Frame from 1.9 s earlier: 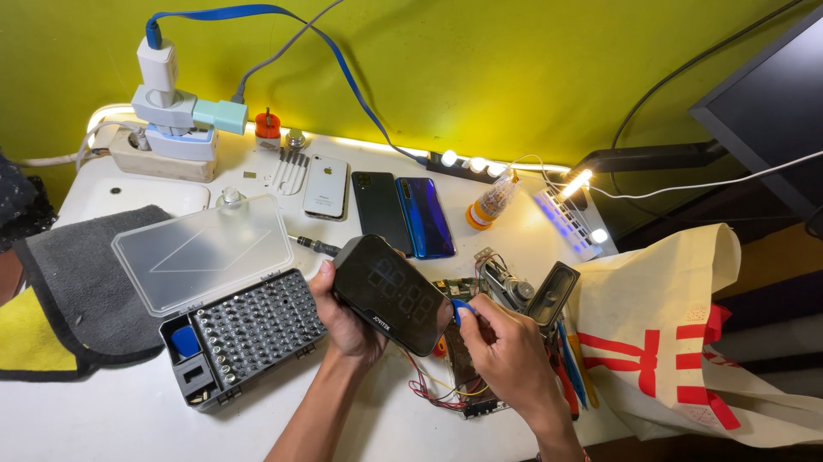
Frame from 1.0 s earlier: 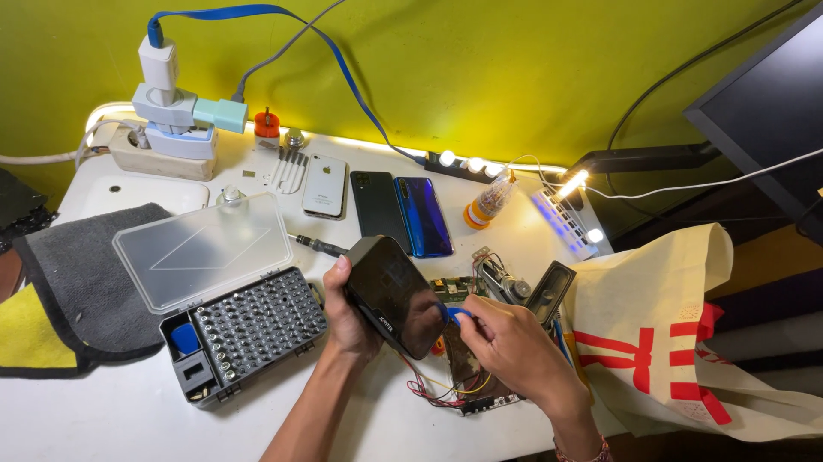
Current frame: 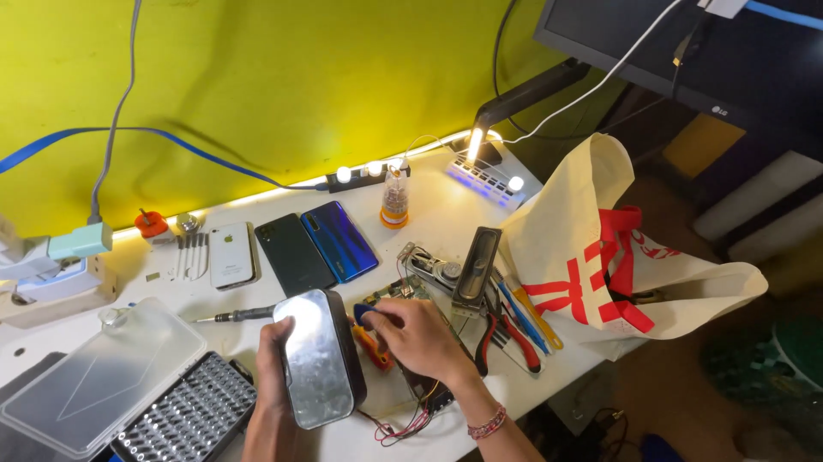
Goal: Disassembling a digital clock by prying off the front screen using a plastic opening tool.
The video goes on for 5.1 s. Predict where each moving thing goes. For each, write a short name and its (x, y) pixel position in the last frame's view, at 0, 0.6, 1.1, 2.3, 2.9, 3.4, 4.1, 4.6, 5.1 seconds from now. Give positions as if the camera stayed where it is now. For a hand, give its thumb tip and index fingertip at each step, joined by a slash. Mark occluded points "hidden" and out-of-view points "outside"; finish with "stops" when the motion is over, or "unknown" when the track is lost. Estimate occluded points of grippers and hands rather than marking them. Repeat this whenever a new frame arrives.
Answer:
black digital clock: (319, 357) (327, 357) (333, 348) (334, 331) (336, 331) (334, 329) (336, 346) (328, 349) (328, 340)
shiny blue smartphone: (339, 241) (339, 241) (339, 241) (336, 239) (352, 240) (341, 236) (398, 252) (637, 260) (640, 265)
left hand: (289, 321)/(337, 312) (298, 320)/(316, 325) (303, 315)/(296, 339) (343, 316)/(333, 290) (348, 318)/(332, 294) (350, 317)/(331, 293) (329, 322)/(322, 304) stops
right hand: (363, 318)/(380, 339) (341, 301)/(366, 320) (346, 277)/(348, 271) (341, 281)/(354, 235) (331, 281)/(377, 223) (328, 279)/(370, 225) (389, 295)/(424, 244) (603, 301)/(671, 256) (604, 286)/(660, 274)

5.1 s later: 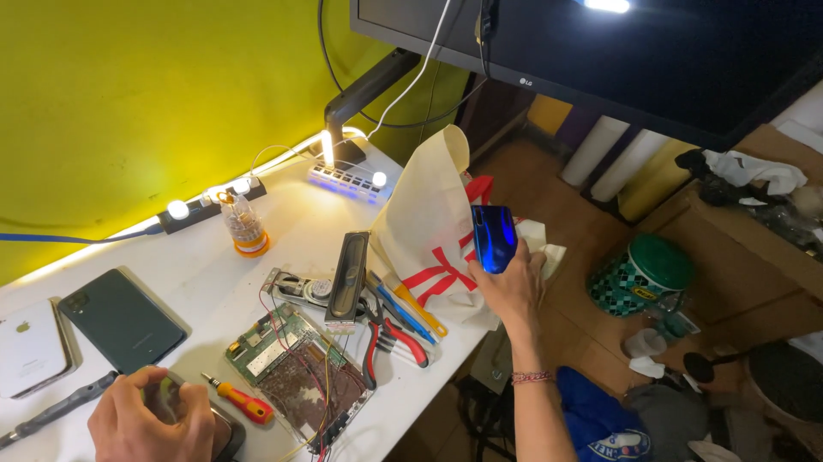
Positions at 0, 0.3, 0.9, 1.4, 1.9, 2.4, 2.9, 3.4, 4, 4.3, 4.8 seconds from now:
black digital clock: (186, 413) (184, 415) (197, 418) (203, 426) (166, 438) (171, 457) outside outside outside outside outside
blue plastic opening pick: hidden hidden hidden hidden hidden hidden (125, 413) (125, 413) (135, 415) (67, 431) outside
shiny blue smartphone: (495, 239) (494, 242) (490, 247) (482, 273) (482, 273) (482, 273) (482, 273) (482, 273) hidden hidden hidden
left hand: (184, 394)/(161, 376) (181, 396)/(158, 380) (186, 396)/(170, 374) (169, 418)/(160, 397) (185, 426)/(93, 416) (201, 436)/(86, 416) outside outside outside outside outside
right hand: (470, 266)/(515, 241) (471, 266)/(513, 256) (459, 267)/(513, 229) (223, 394)/(215, 371) (211, 413)/(191, 405) (210, 411)/(189, 416) (199, 412)/(187, 412) (145, 411)/(133, 384) (147, 413)/(169, 388) (96, 415)/(109, 390) outside/(105, 446)

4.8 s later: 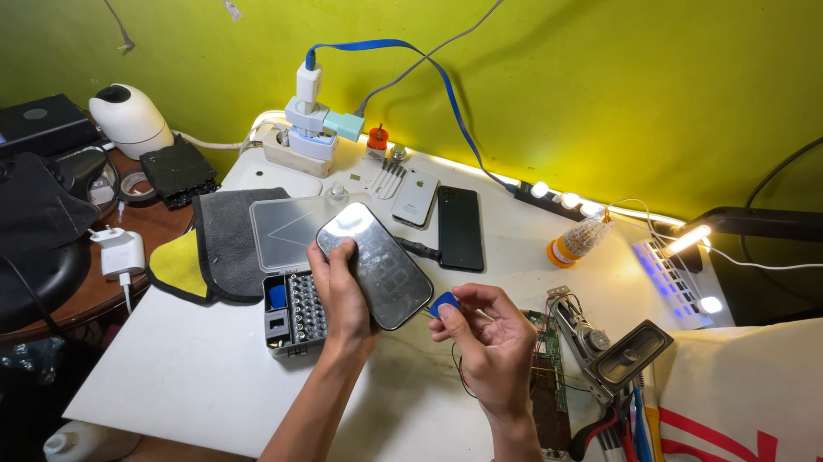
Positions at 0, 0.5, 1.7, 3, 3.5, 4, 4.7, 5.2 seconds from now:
black digital clock: (375, 266) (398, 263) (419, 263) (460, 323) (463, 336) (457, 320) (451, 310) (451, 308)
blue plastic opening pick: (444, 305) (463, 297) (480, 291) (504, 262) (512, 271) (499, 292) (494, 322) (487, 318)
left hand: (345, 242)/(343, 239) (355, 252)/(349, 215) (395, 246)/(398, 195) (440, 277)/(483, 253) (450, 281)/(498, 267) (430, 266)/(474, 246) (419, 260)/(460, 235) (423, 262)/(457, 236)
right hand: (444, 307)/(452, 296) (466, 298)/(475, 291) (485, 296)/(491, 289) (513, 270)/(520, 283) (525, 271)/(527, 280) (511, 292)/(511, 301) (507, 315)/(506, 322) (497, 314)/(498, 320)

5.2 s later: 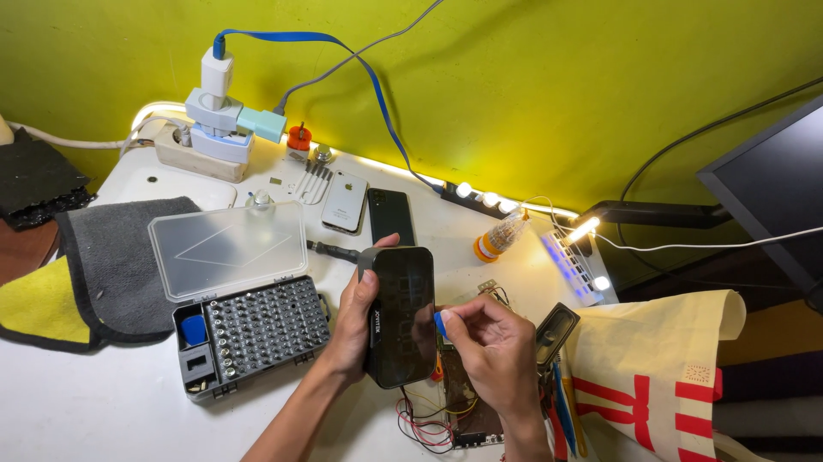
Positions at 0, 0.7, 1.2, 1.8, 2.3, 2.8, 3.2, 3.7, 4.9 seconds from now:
black digital clock: (399, 316) (396, 314) (388, 305) (391, 307) (384, 302) (388, 302) (385, 300) (383, 303) (404, 320)
blue plastic opening pick: (441, 323) (435, 315) (424, 320) (428, 325) (424, 327) (426, 326) (424, 323) (426, 327) (442, 306)
left hand: (369, 272)/(396, 240) (369, 272)/(391, 240) (369, 277)/(376, 233) (361, 270)/(380, 235) (368, 285)/(366, 232) (383, 290)/(371, 237) (379, 280)/(371, 233) (369, 276)/(368, 233) (380, 278)/(401, 248)
right hand: (445, 316)/(445, 322) (437, 304)/(440, 315) (435, 320)/(439, 331) (428, 319)/(433, 323) (435, 328)/(438, 334) (431, 324)/(431, 327) (427, 321)/(427, 326) (430, 320)/(430, 322) (442, 292)/(446, 308)

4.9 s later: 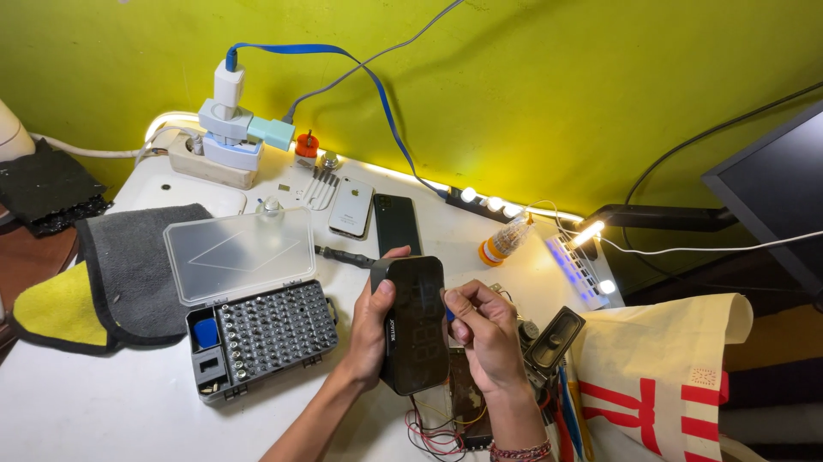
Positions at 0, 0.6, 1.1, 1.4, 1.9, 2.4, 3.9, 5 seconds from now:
black digital clock: (411, 323) (431, 348) (405, 318) (406, 319) (404, 319) (405, 316) (392, 328) (386, 339)
blue plastic opening pick: (449, 309) (448, 272) (446, 287) (442, 293) (444, 298) (433, 289) (432, 298) (422, 317)
left hand: (389, 282)/(409, 252) (425, 303)/(443, 278) (378, 274)/(394, 244) (382, 278)/(395, 246) (370, 275)/(397, 242) (399, 291)/(396, 251) (357, 271)/(411, 253) (356, 274)/(423, 260)
right hand: (449, 295)/(453, 311) (450, 261)/(453, 267) (452, 277)/(449, 281) (448, 284)/(445, 290) (448, 284)/(445, 288) (442, 283)/(446, 288) (431, 290)/(436, 287) (419, 303)/(423, 301)

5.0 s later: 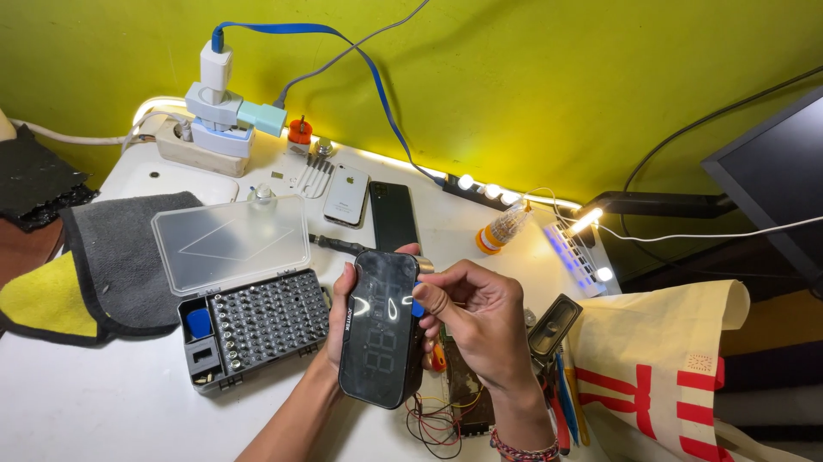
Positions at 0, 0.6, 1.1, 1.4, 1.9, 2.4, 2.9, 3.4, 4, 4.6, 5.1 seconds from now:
black digital clock: (382, 329) (382, 329) (387, 328) (404, 321) (414, 292) (415, 293) (411, 294) (413, 296) (409, 297) (414, 301) (417, 297)
blue plastic opening pick: (418, 305) (421, 300) (427, 299) (445, 283) (438, 291) (426, 291) (422, 294) (422, 296) (425, 295) (431, 293) (445, 282)
left hand: (351, 263)/(418, 248) (353, 263)/(420, 253) (356, 265)/(420, 250) (371, 270)/(409, 261) (409, 282)/(410, 244) (423, 303)/(406, 264) (421, 303)/(395, 273) (424, 306)/(395, 277) (399, 300)/(396, 276) (404, 275)/(402, 268) (430, 258)/(420, 261)
right hand: (414, 292)/(419, 290) (423, 291)/(421, 286) (430, 288)/(428, 284) (441, 286)/(447, 259) (413, 303)/(441, 258) (412, 305)/(440, 263) (412, 307)/(436, 264) (410, 310)/(438, 266) (414, 306)/(434, 268) (418, 307)/(437, 268) (461, 284)/(443, 243)

